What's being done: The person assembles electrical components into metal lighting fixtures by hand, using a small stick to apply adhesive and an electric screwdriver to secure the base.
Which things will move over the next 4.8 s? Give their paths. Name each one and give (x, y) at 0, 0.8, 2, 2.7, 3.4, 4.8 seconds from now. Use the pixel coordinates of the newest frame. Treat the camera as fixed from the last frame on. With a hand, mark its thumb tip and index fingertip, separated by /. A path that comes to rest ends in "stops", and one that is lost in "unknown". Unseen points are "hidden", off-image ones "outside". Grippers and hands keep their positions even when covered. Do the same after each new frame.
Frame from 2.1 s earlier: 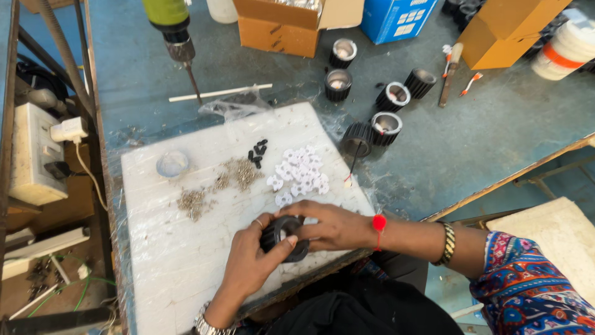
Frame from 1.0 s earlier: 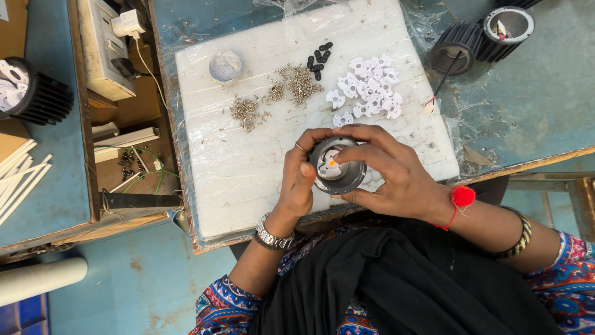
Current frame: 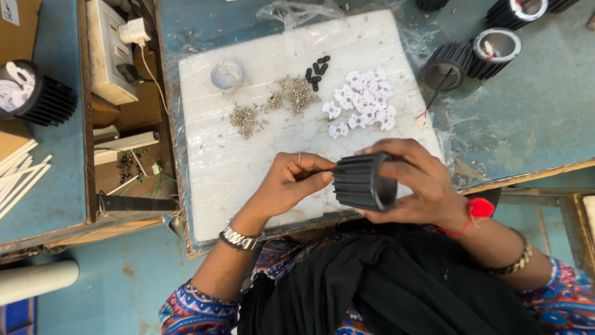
black finned lamp housing with LED and cable: (364, 182) (334, 178) (311, 176) (314, 174) stops
small black cable clamp: hidden hidden hidden (314, 88) (315, 172) (323, 172)
left hand: (329, 176)/(335, 173) (319, 163)/(313, 162) (323, 198)/(320, 174) (324, 196)/(322, 172) (330, 192)/(327, 183) (334, 188)/(330, 181)
right hand: (359, 205)/(373, 174) (315, 197)/(317, 172) (327, 211)/(329, 213) (316, 93)/(317, 88) (330, 183)/(318, 178) (336, 174)/(320, 171)

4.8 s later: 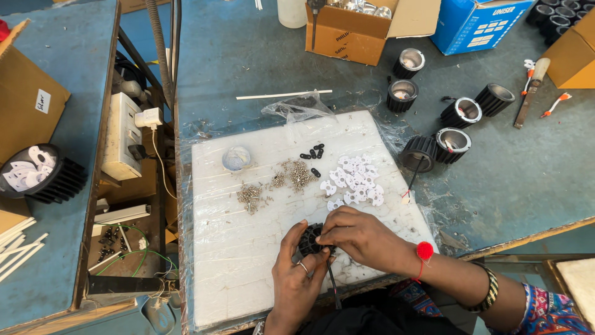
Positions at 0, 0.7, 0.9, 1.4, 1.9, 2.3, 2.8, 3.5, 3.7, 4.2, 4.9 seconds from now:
left hand: (331, 258)/(327, 251) (331, 257)/(325, 252) (330, 253)/(324, 249) (328, 247)/(322, 245) (330, 248)/(325, 244) (332, 251)/(326, 246) (316, 241)/(315, 229) (315, 243)/(313, 241) (315, 242)/(311, 241) stops
right hand: (333, 243)/(319, 241) (331, 239)/(319, 233) (331, 238)/(320, 232) (344, 221)/(331, 214) (332, 230)/(323, 226) (330, 236)/(320, 233) (328, 238)/(318, 237) (311, 170)/(313, 168) (308, 174)/(307, 172) (306, 173)/(307, 172) (302, 168)/(306, 166)

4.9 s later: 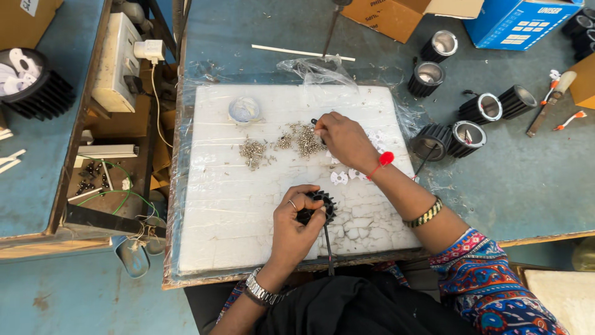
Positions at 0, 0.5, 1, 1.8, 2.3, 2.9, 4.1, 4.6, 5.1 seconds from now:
green electric screwdriver: (337, 14) hidden hidden hidden (413, 58) (443, 149) (433, 155) (443, 111) (418, 82)
left hand: (320, 211)/(318, 211) (322, 211)/(320, 208) (323, 210)/(322, 206) (322, 205)/(320, 204) (320, 204)/(319, 202) (322, 205)/(320, 201) (321, 207)/(320, 203) (321, 208)/(320, 202) (293, 148)/(296, 143)
right hand: (317, 131)/(320, 129) (336, 203)/(334, 199) (331, 205)/(332, 200) (410, 37)/(386, 60) (513, 33)/(401, 54) (544, 184)/(449, 124) (462, 148)/(391, 164) (506, 108)/(413, 110) (504, 94)/(405, 84)

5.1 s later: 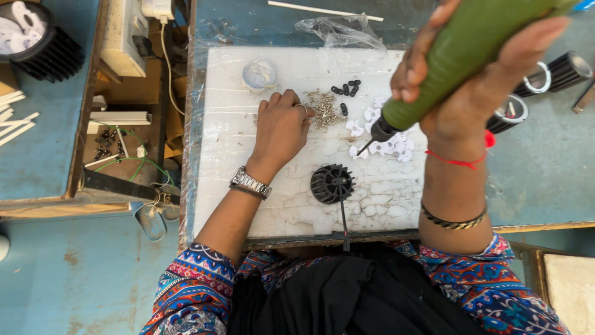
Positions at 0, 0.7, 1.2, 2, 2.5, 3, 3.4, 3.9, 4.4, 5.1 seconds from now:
green electric screwdriver: (451, 51) (428, 31) (469, 36) (520, 49) (447, 99) (444, 107) (439, 99) (415, 99) (448, 118) (398, 88)
left hand: (307, 123)/(310, 117) (316, 134)/(305, 134) (330, 186)/(321, 183) (334, 192)/(328, 186) (340, 193)/(324, 189) (336, 188)/(327, 184) (346, 202)/(333, 177) (338, 224)/(329, 179) (339, 204)/(330, 182) (341, 211)/(346, 172)
right hand: (557, 63)/(436, 52) (507, 28)/(393, 18) (576, 61)/(417, 41) outside/(442, 74) (576, 101)/(435, 97) (563, 114)/(415, 116) (541, 126)/(416, 121) (492, 122)/(387, 106) (546, 163)/(401, 107) (426, 75)/(413, 45)

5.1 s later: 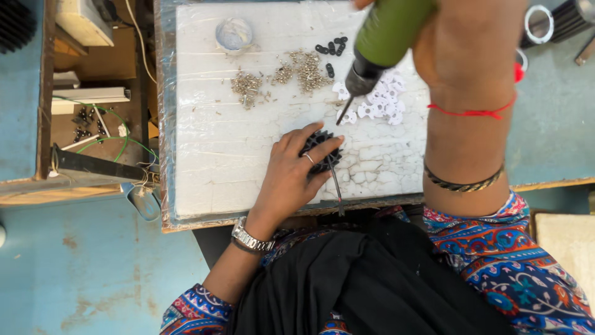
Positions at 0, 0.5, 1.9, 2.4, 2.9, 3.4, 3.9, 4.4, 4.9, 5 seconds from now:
black finned lamp housing with LED and cable: (321, 152) (352, 146) hidden hidden hidden hidden hidden hidden hidden hidden
green electric screwdriver: (389, 33) hidden outside stops
black finned lamp housing with silver rim: (523, 77) (523, 77) (523, 77) (523, 77) (523, 77) (549, 105) (358, 178) (361, 163) (360, 154) (358, 152)
white LED chip with black cable: hidden hidden outside outside outside outside (440, 164) (433, 213) (439, 193) (433, 191)
left hand: (333, 181)/(335, 139) (315, 129)/(346, 113) (373, 175)/(370, 153) (374, 174)/(371, 157) (374, 171)/(372, 156) (373, 171)/(379, 150) (352, 191)/(335, 142) (363, 177)/(350, 134) (373, 160)/(373, 132) (366, 157)/(366, 131)
right hand: (420, 6)/outside (355, 182)/(392, 109) unknown

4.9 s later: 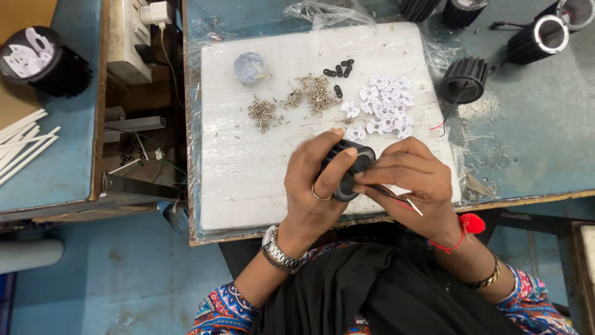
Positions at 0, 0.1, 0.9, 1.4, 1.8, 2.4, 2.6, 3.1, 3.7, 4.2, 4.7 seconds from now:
black finned lamp housing with silver rim: (345, 170) (342, 168) (347, 161) (335, 153) (330, 153) (325, 176) (325, 182) (330, 178) (344, 172) (336, 173) (332, 176)
white LED chip with black cable: (412, 206) (407, 204) (371, 157) (364, 143) (360, 155) (339, 151) (330, 161) (335, 169) (346, 161) (338, 157) (340, 164)
left hand: (363, 174)/(351, 149) (356, 171)/(344, 149) (358, 156)/(345, 138) (353, 157)/(335, 122) (345, 155)/(337, 144) (342, 187)/(324, 145) (331, 165)/(332, 152) (338, 176)/(331, 174) (338, 166)/(331, 167) stops
right hand: (361, 189)/(363, 174) (362, 190)/(368, 176) (370, 158)/(375, 144) (362, 142)/(366, 129) (359, 162)/(361, 149) (349, 153)/(347, 138) (346, 159)/(343, 147) (360, 199)/(360, 186) outside/(365, 280) (330, 205)/(358, 134) (348, 119)/(347, 100)

